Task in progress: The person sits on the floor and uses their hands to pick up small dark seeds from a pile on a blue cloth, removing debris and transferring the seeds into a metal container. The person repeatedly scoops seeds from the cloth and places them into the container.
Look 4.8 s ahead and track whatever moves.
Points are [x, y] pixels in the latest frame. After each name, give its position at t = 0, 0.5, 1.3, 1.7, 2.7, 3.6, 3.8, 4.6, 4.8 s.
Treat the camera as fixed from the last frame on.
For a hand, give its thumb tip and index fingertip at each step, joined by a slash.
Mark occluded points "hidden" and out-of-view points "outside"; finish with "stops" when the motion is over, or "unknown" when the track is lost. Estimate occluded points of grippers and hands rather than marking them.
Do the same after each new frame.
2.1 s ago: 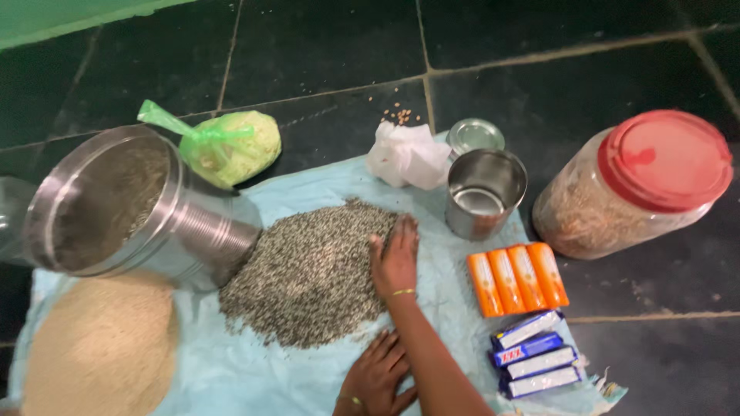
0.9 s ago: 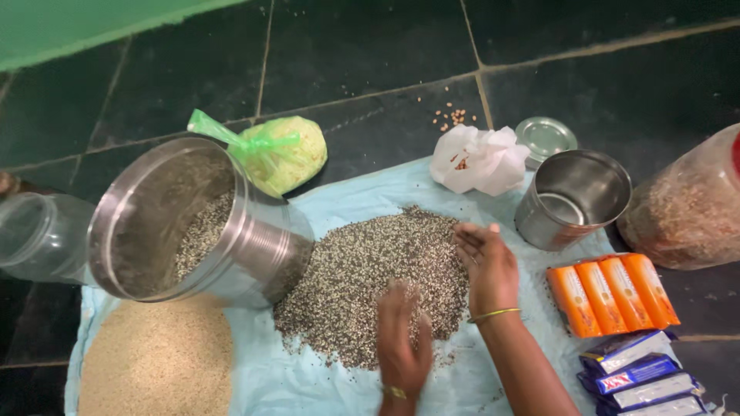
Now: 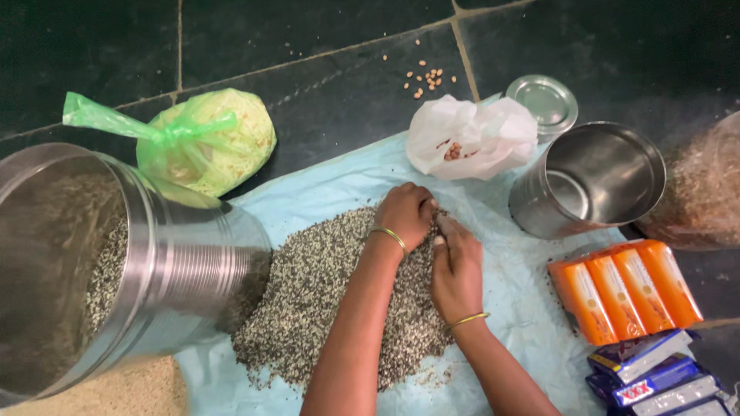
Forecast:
pile of dark speckled seeds: [345, 298] [354, 296] [351, 302] [353, 301] [339, 299] [364, 303] [365, 303] [343, 302] [352, 292]
left hand: [431, 203]/[429, 204] [366, 260]/[368, 262] [394, 201]/[391, 200] [429, 244]/[420, 241] [428, 212]/[420, 209] [361, 316]/[358, 296] [331, 316]/[334, 298] [491, 308]/[426, 254] [432, 304]/[381, 267]
right hand: [439, 243]/[442, 218] [373, 318]/[366, 287] [454, 244]/[445, 232] [464, 240]/[452, 227] [508, 228]/[495, 215] [506, 240]/[493, 226] [507, 236]/[491, 224] [513, 233]/[497, 218] [507, 228]/[493, 215]

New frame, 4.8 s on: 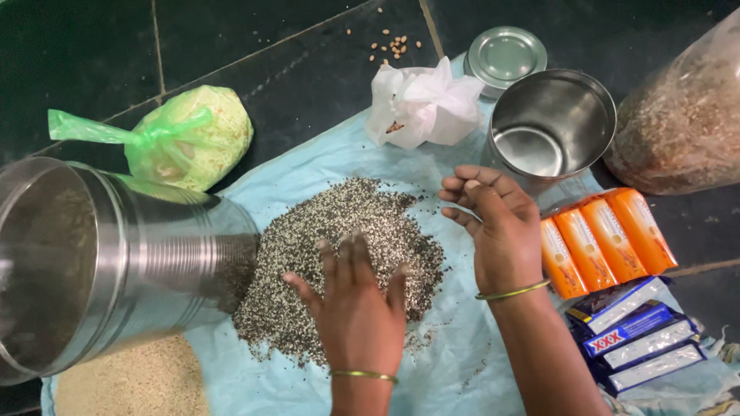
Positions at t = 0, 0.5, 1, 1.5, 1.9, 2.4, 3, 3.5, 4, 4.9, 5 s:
pile of dark speckled seeds: [341, 266] [337, 272] [338, 278] [342, 280] [347, 276] [346, 290] [347, 282] [347, 282] [350, 282] [340, 277] [342, 278]
left hand: [409, 270]/[358, 239] [475, 235]/[446, 201] [483, 245]/[456, 197] [465, 256]/[392, 215] [337, 289]/[317, 256] [454, 345]/[444, 294] [517, 293]/[491, 248] [523, 314]/[492, 266] [447, 296]/[414, 247] [293, 280]/[305, 255] [297, 280]/[312, 254]
right hand: [475, 187]/[462, 175] [491, 186]/[484, 172] [480, 182]/[472, 174] [484, 188]/[471, 177] [434, 203]/[423, 194] [465, 199]/[452, 191] [485, 183]/[471, 176] [473, 186]/[461, 178] [457, 200]/[444, 193] [389, 250]/[402, 251] [383, 256]/[390, 255]

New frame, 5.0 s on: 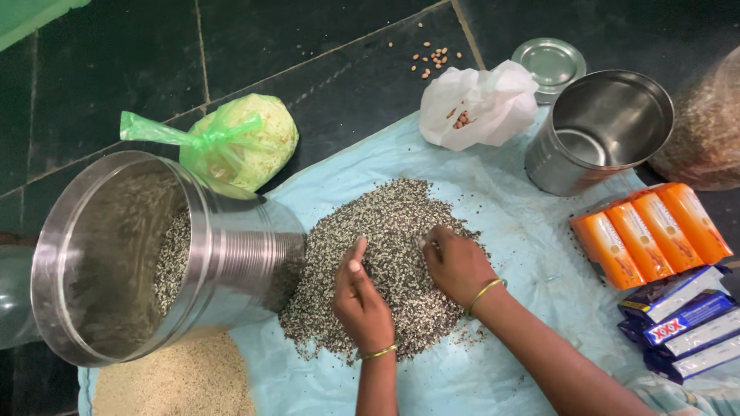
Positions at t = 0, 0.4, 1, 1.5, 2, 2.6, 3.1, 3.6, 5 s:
pile of dark speckled seeds: [382, 268] [380, 268] [367, 275] [367, 275] [367, 275] [367, 275] [372, 264] [376, 266] [370, 263]
handful of dark speckled seeds: hidden hidden [426, 281] [398, 293] [92, 227] hidden hidden hidden hidden
left hand: [353, 260]/[362, 239] [362, 266]/[376, 237] [398, 284]/[414, 246] [217, 372]/[241, 318] [230, 364]/[243, 323] [248, 350]/[255, 321] [318, 322]/[270, 329] [305, 299]/[269, 304] [341, 315]/[286, 322]
right hand: [426, 244]/[430, 245] [401, 251]/[400, 260] [430, 243]/[411, 254] [391, 260]/[387, 292] [39, 182]/[58, 220] [345, 262]/[351, 254] [435, 229]/[431, 222] [436, 218]/[432, 217] [425, 226]/[421, 225]

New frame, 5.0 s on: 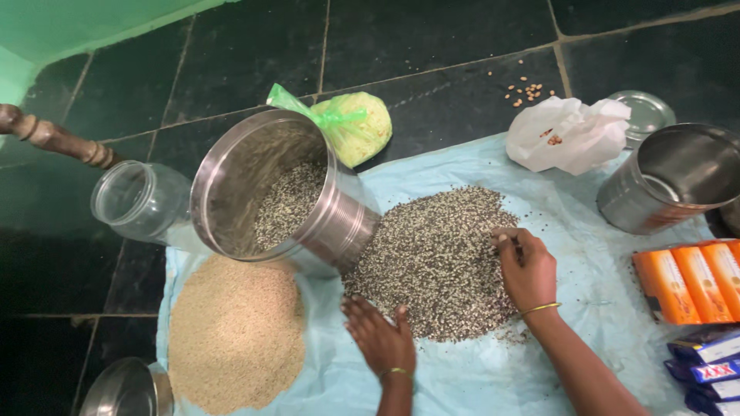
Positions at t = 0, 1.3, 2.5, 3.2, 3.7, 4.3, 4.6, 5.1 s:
pile of dark speckled seeds: [431, 266] [443, 263] [446, 269] [445, 261] [444, 260] [438, 268] stops
handful of dark speckled seeds: hidden hidden hidden hidden hidden [480, 278] [473, 274] [348, 157]
left hand: [400, 304]/[350, 297] [427, 301]/[382, 298] [493, 294]/[520, 291] [438, 265]/[443, 250] [447, 258]/[463, 242] [418, 266]/[431, 246] [384, 312]/[367, 294] [396, 294]/[358, 286]
right hand: [504, 237]/[498, 236] [523, 232]/[515, 230] [573, 218]/[554, 218] [512, 273]/[515, 289] [482, 262]/[472, 269] [491, 255]/[476, 253] [480, 249]/[472, 245] [350, 121]/[337, 117]

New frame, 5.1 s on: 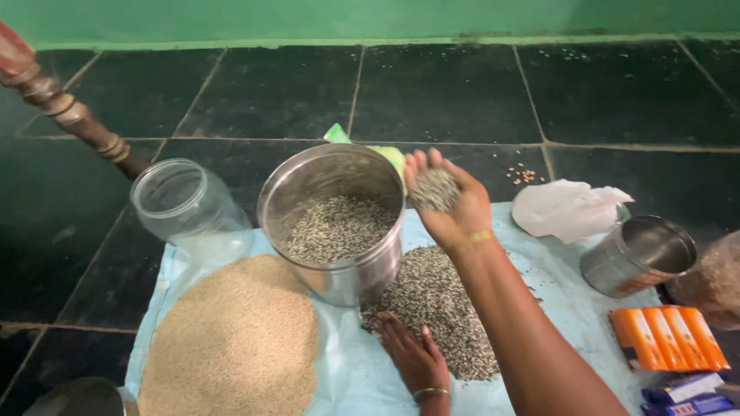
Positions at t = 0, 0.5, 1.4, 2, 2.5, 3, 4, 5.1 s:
pile of dark speckled seeds: [439, 310] [439, 310] [448, 307] [463, 309] [461, 309] [459, 307] [455, 309] [451, 313]
left hand: [424, 326]/[388, 314] [425, 324]/[388, 315] [429, 327]/[391, 313] [433, 328]/[395, 315] [432, 329]/[395, 316] [431, 327]/[393, 315] [435, 322]/[414, 302] [547, 338]/[549, 314]
right hand: [445, 162]/[434, 156] [393, 192]/[388, 180] [502, 304]/[526, 283] [545, 316]/[541, 318] [533, 313]/[524, 304] [515, 320]/[503, 297] [502, 314]/[497, 328] [516, 340]/[495, 327]

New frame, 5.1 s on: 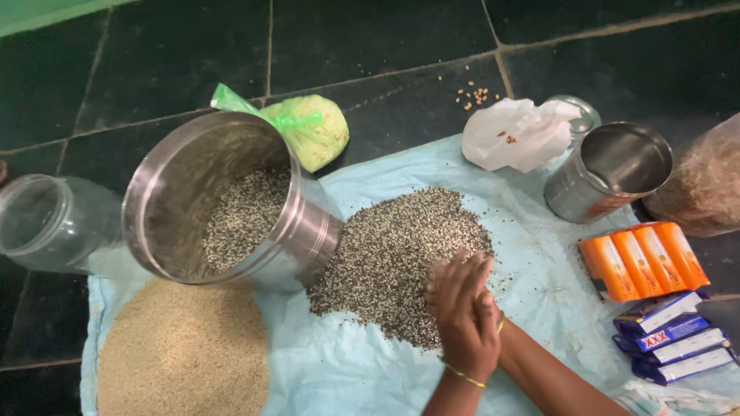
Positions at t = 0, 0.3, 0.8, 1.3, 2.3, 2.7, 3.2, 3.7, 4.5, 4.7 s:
pile of dark speckled seeds: [399, 263] [399, 263] [399, 263] [399, 263] [411, 262] [398, 258] [405, 246] [409, 250] [400, 259] [405, 254]
handful of dark speckled seeds: hidden [449, 292] [277, 139] hidden hidden hidden hidden hidden hidden hidden
left hand: [483, 290]/[487, 259] [380, 300]/[351, 271] [338, 311]/[299, 298] [345, 309]/[307, 295] [352, 288]/[317, 284] [350, 282]/[331, 268] [394, 257]/[393, 232] [342, 284]/[330, 257] [355, 286]/[347, 267] [366, 281]/[370, 255]
right hand: [463, 289]/[441, 278] [446, 265]/[439, 278] [271, 103]/[256, 121] [225, 203]/[225, 185] [485, 223]/[483, 212] [465, 222]/[458, 210] [430, 244]/[421, 225] [483, 216]/[471, 214] [494, 237]/[476, 233] [488, 244]/[464, 234]

